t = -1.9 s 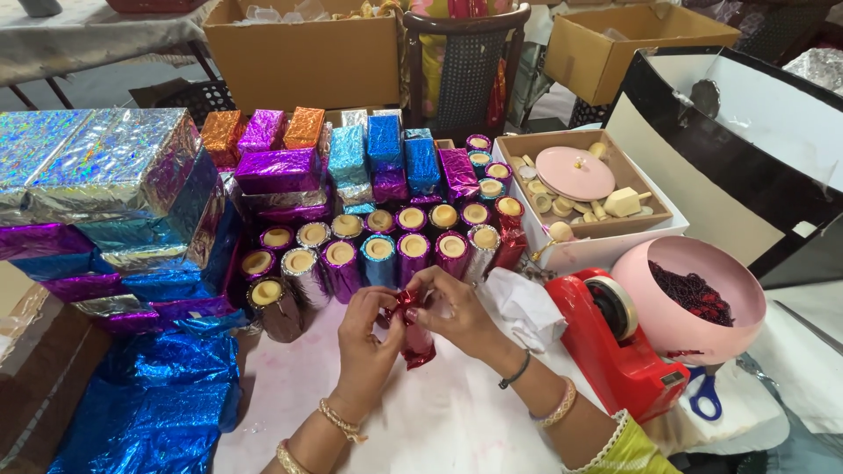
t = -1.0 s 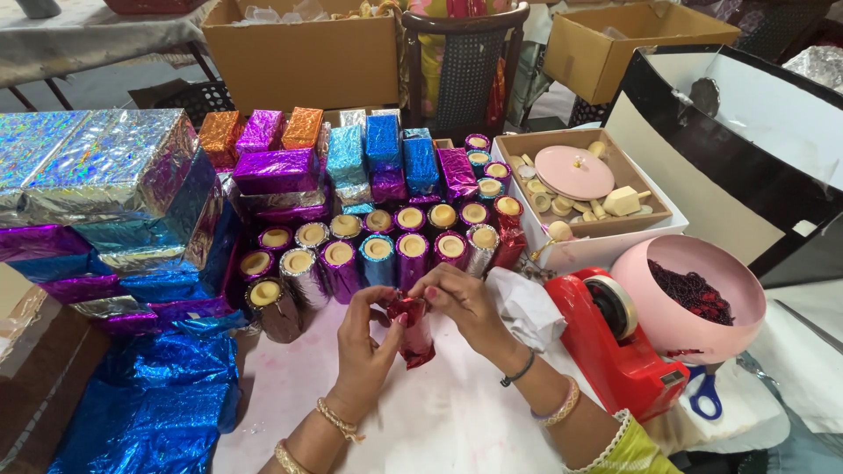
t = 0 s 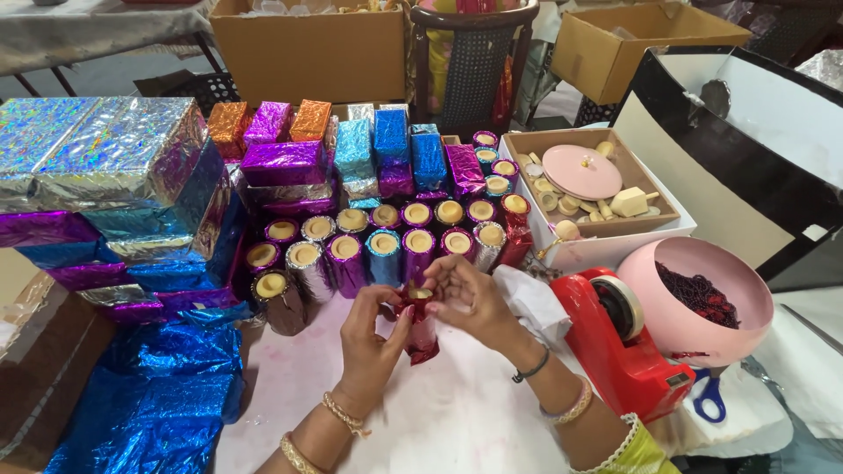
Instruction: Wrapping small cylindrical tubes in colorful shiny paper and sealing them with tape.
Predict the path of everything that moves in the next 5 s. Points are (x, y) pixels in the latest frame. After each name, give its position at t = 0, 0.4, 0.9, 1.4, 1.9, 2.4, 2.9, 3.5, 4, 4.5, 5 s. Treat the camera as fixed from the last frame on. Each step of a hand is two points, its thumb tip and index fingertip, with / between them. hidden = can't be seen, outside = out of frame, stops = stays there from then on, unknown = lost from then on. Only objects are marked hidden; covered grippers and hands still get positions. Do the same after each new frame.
left hand: (409, 310)/(395, 296) (415, 324)/(413, 303) (417, 328)/(419, 308) (421, 331)/(419, 312) (423, 331)/(416, 307) (430, 334)/(412, 297) (423, 330)/(414, 298) (424, 332)/(412, 299) (424, 332)/(411, 298) (427, 330)/(415, 298) (422, 332)/(421, 311)
right hand: (433, 302)/(431, 276) (427, 300)/(435, 283) (436, 305)/(431, 280) (433, 306)/(417, 276) (431, 305)/(428, 289) (439, 315)/(431, 297) (425, 307)/(431, 293) (435, 313)/(431, 298) (428, 311)/(429, 292) (441, 332)/(425, 310) (447, 338)/(454, 308)

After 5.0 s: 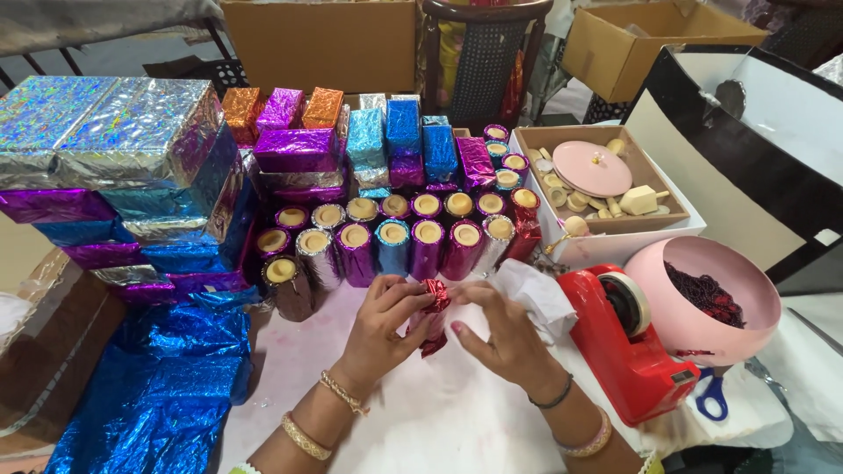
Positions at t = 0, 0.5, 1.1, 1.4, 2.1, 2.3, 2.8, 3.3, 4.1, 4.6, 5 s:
right hand: (455, 325)/(463, 296) (642, 353)/(659, 346) (668, 355)/(676, 353) (670, 360)/(678, 355) (696, 387)/(704, 372) (691, 391)/(701, 379) (690, 388)/(690, 386) (569, 379)/(577, 372) (432, 296)/(441, 290) stops

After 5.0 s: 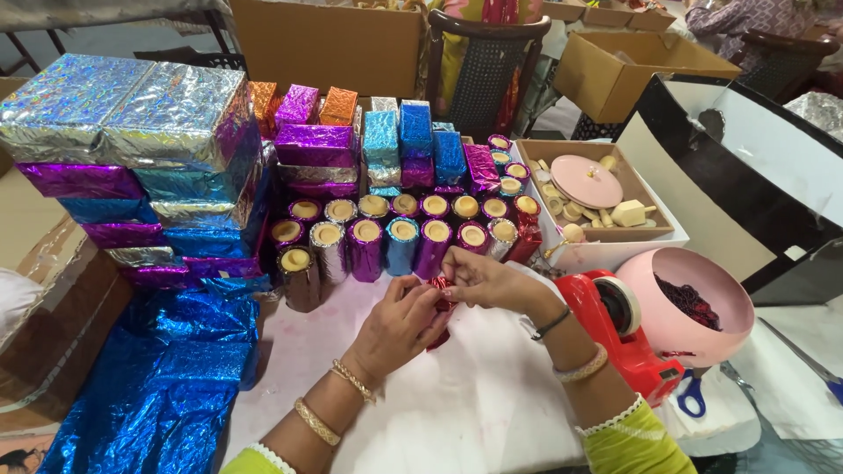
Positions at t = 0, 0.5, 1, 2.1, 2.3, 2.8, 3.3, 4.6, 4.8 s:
red foil-wrapped tube: (439, 312) (443, 311) (444, 308) (444, 312) (445, 313) (458, 315) (452, 323) (446, 320) (447, 318)
left hand: (446, 317)/(440, 291) (448, 316)/(439, 292) (449, 317)/(448, 293) (449, 319)/(444, 296) (449, 316)/(445, 298) (465, 307)/(463, 296) (458, 296)/(447, 293) (445, 293)/(452, 285) (441, 288)/(444, 280)
right hand: (445, 294)/(452, 283) (459, 296)/(456, 280) stops

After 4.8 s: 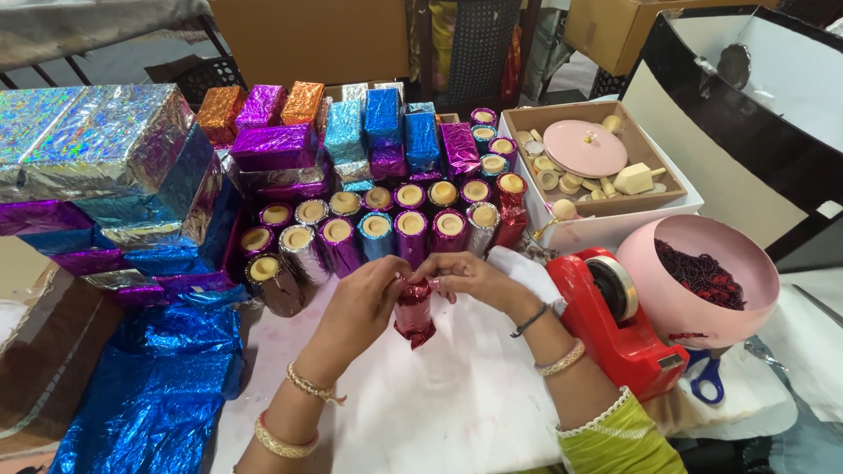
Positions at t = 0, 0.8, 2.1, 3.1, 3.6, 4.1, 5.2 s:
left hand: (403, 283)/(405, 275) (405, 309)/(402, 284) (400, 315)/(389, 296) stops
right hand: (434, 284)/(417, 282) (418, 292)/(415, 280) (432, 273)/(431, 270) (417, 288)/(416, 281) (426, 280)/(424, 271) (409, 295)/(407, 291) (409, 294)/(417, 269)

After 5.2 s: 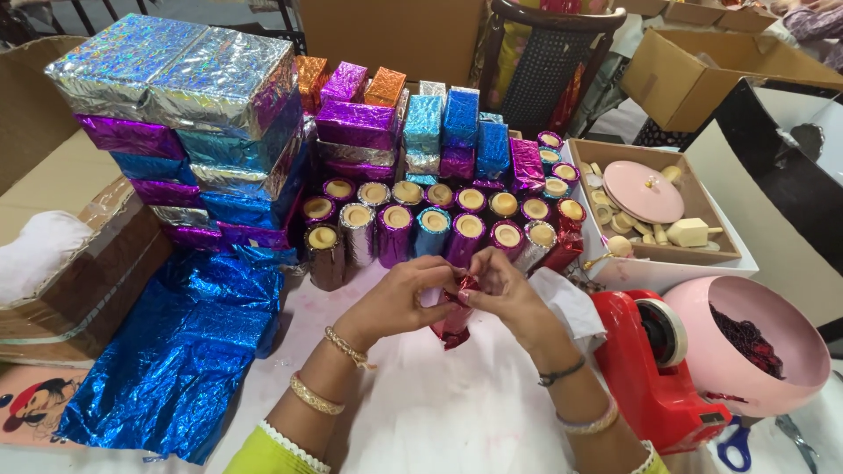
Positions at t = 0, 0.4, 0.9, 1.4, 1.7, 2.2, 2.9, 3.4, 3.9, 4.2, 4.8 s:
red foil-wrapped tube: (454, 313) (456, 313) (458, 311) (461, 307) (462, 306) (469, 287) (461, 280) (465, 291) (466, 295) stops
left hand: (455, 311)/(455, 293) (454, 310)/(461, 286) (455, 308)/(454, 294) (468, 320)/(465, 268) (471, 322)/(469, 284) (435, 254)/(436, 258) (435, 262)/(438, 273) (460, 281)/(458, 250) (467, 289)/(457, 255) (468, 290)/(459, 265) (470, 306)/(472, 268)
right hand: (462, 295)/(474, 273) (466, 291)/(479, 273) (473, 288)/(477, 272) (497, 268)/(487, 268) (496, 263)/(484, 266) (478, 285)/(472, 256) (462, 313)/(460, 267) (465, 319)/(458, 274) (478, 284)/(480, 261) stops

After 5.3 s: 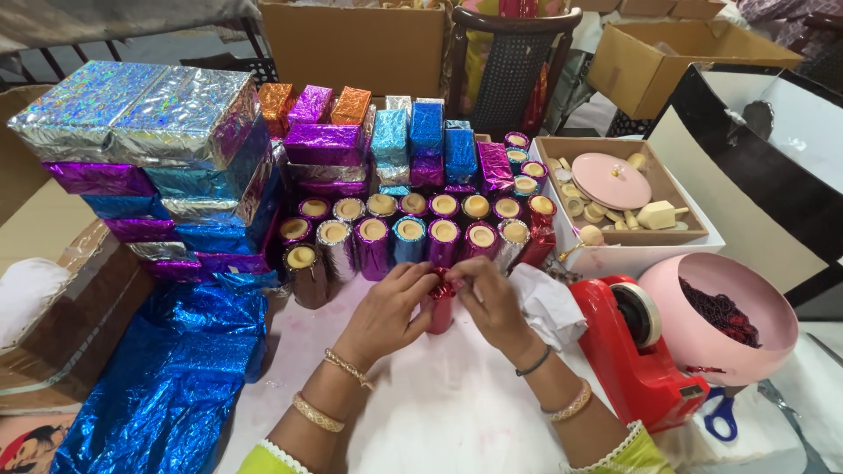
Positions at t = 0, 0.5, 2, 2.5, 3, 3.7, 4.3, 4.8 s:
right hand: (459, 284)/(454, 275) (455, 283)/(453, 279) (433, 308)/(450, 297) stops

